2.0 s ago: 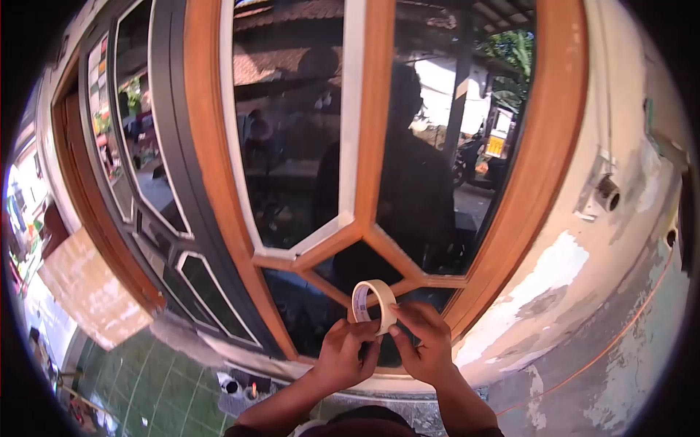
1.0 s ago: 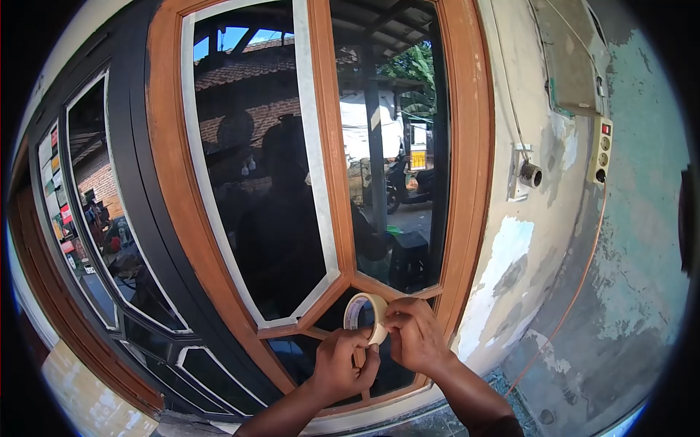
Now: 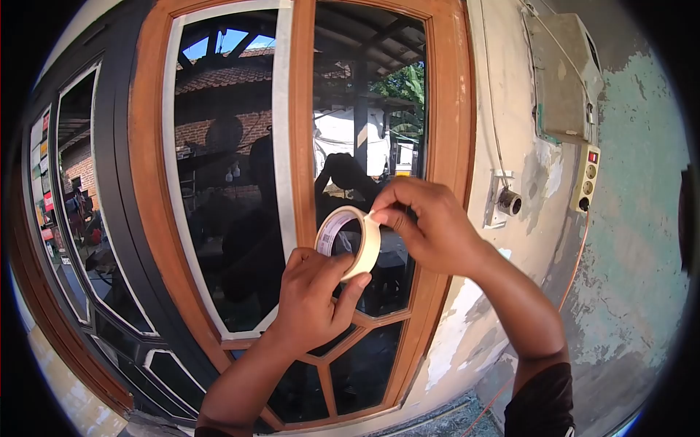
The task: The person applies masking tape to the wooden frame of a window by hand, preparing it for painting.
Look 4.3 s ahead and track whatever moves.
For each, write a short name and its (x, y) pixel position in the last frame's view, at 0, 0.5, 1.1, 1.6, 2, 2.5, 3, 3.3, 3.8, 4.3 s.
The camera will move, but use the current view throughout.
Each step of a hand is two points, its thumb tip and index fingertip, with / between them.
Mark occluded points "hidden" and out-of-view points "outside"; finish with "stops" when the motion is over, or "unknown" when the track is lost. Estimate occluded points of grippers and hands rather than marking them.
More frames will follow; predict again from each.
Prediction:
roll of beige masking tape: (348, 244) (405, 249) (407, 282) (411, 248) (374, 282) (336, 251) (323, 241) (329, 239) stops
left hand: (365, 277)/(354, 263) (413, 282)/(402, 273) (419, 302)/(409, 300) (423, 269)/(414, 261) (384, 295)/(374, 287) (348, 265)/(341, 259) (335, 258)/(332, 252) (343, 255)/(339, 250) (346, 250)/(341, 246) (347, 248)/(342, 244)
right hand: (384, 214)/(383, 210) (454, 167)/(453, 163) (437, 87)/(438, 86) (428, 26)/(428, 24) (392, 21)/(392, 24) (331, 3)/(331, 2) outside stops

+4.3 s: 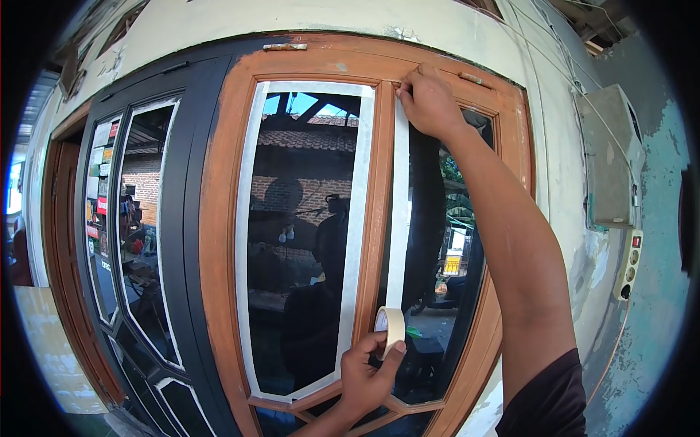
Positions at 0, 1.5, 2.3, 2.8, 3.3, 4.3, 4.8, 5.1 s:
roll of beige masking tape: (389, 332) (392, 348) (364, 420) (369, 409) stops
left hand: (402, 344)/(398, 339) (400, 371)/(398, 367) (372, 417)/(366, 424) (369, 397)/(370, 411) (365, 393)/(371, 406) stops
right hand: (401, 90)/(405, 89) (401, 141)/(411, 134) (399, 140)/(408, 132) (398, 140)/(409, 131) (399, 140)/(408, 134) (399, 151)/(407, 147) (397, 197)/(404, 194) (393, 237)/(400, 235)

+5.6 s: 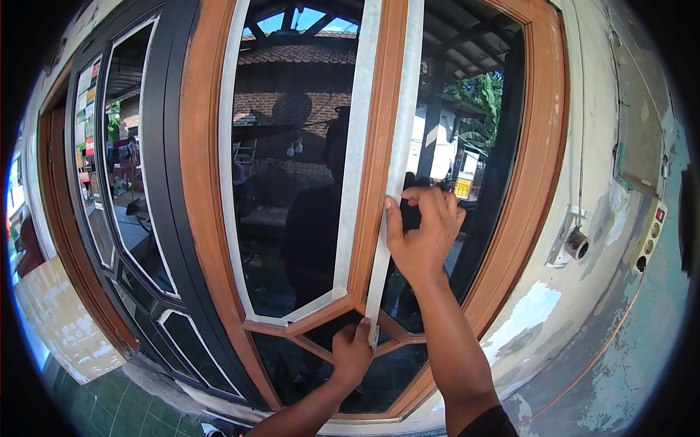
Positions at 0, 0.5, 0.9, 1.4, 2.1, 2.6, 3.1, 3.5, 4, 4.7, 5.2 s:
roll of beige masking tape: (373, 336) (372, 359) (374, 382) (371, 339) (369, 334) (369, 333) (370, 334) (369, 333) (369, 334) (368, 332) hidden
left hand: (363, 319)/(372, 335) (368, 343)/(372, 359) (372, 371)/(372, 377) (368, 327)/(367, 341) (366, 323)/(368, 338) stops
right hand: (393, 201)/(404, 201) (390, 236)/(407, 219) (401, 247)/(417, 229) (389, 237)/(403, 224) (387, 233)/(401, 226) (385, 233)/(398, 226) (400, 169)/(428, 150) (418, 46)/(450, 28) (417, 34)/(439, 17) (378, 265)/(398, 252) (373, 293)/(389, 282)

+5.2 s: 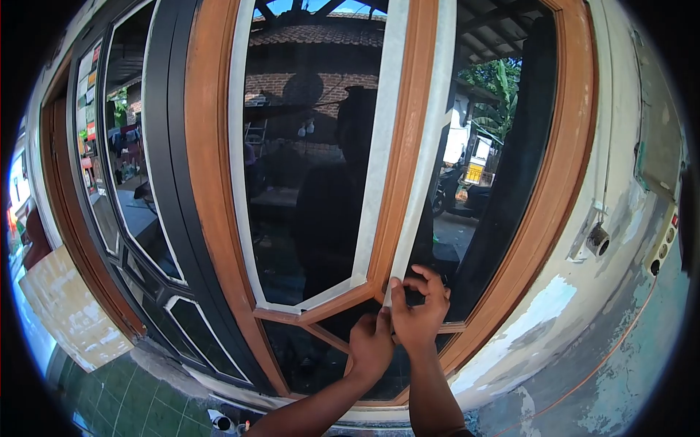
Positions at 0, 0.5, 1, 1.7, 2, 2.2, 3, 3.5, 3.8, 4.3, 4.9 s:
left hand: (382, 309)/(386, 325) (383, 309)/(387, 326) (382, 310)/(387, 325) (378, 316)/(383, 327) (392, 306)/(385, 304) (398, 278)/(402, 273) (398, 281)/(404, 270) stops
right hand: (394, 282)/(412, 270) (392, 283)/(408, 272) (393, 281)/(412, 277) (387, 315)/(404, 307) (389, 314)/(397, 306) (388, 314)/(395, 307) (396, 295)/(402, 294) stops

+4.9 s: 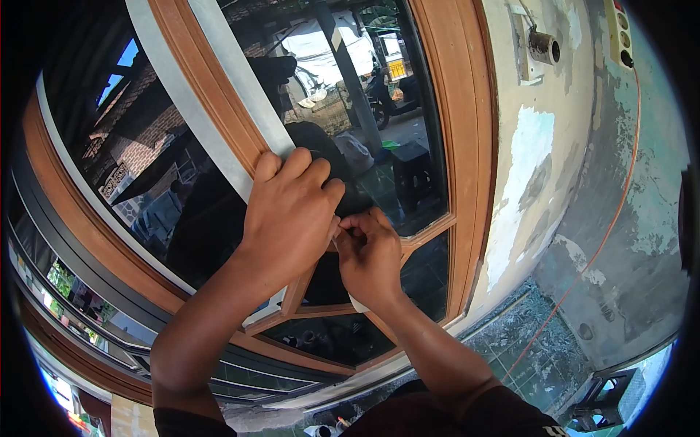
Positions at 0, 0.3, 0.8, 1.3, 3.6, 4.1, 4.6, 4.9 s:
roll of beige masking tape: (360, 305) (360, 305) (338, 289) (350, 294) hidden hidden hidden hidden
right hand: (341, 231)/(342, 230) (337, 235)/(340, 229) (338, 260)/(342, 231) (339, 284)/(334, 242) unknown

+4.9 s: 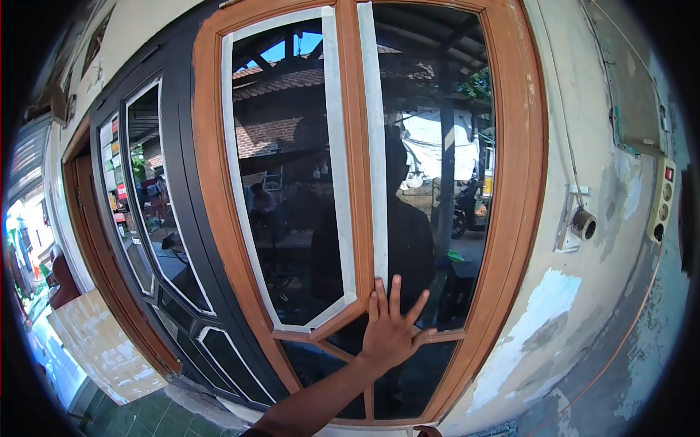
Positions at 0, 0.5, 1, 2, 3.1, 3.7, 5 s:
roll of beige masking tape: hidden outside outside (392, 383) (332, 258) (332, 19) hidden
left hand: (434, 330)/(426, 292) (398, 436)/(405, 428) outside (401, 399)/(393, 396) (368, 280)/(333, 285) (343, 15)/(317, 22) outside/(334, 2)
right hand: outside/(415, 428) outside outside/(382, 433) (438, 378)/(439, 374) (503, 259)/(506, 254) (478, 24)/(479, 26) (479, 13)/(485, 18)

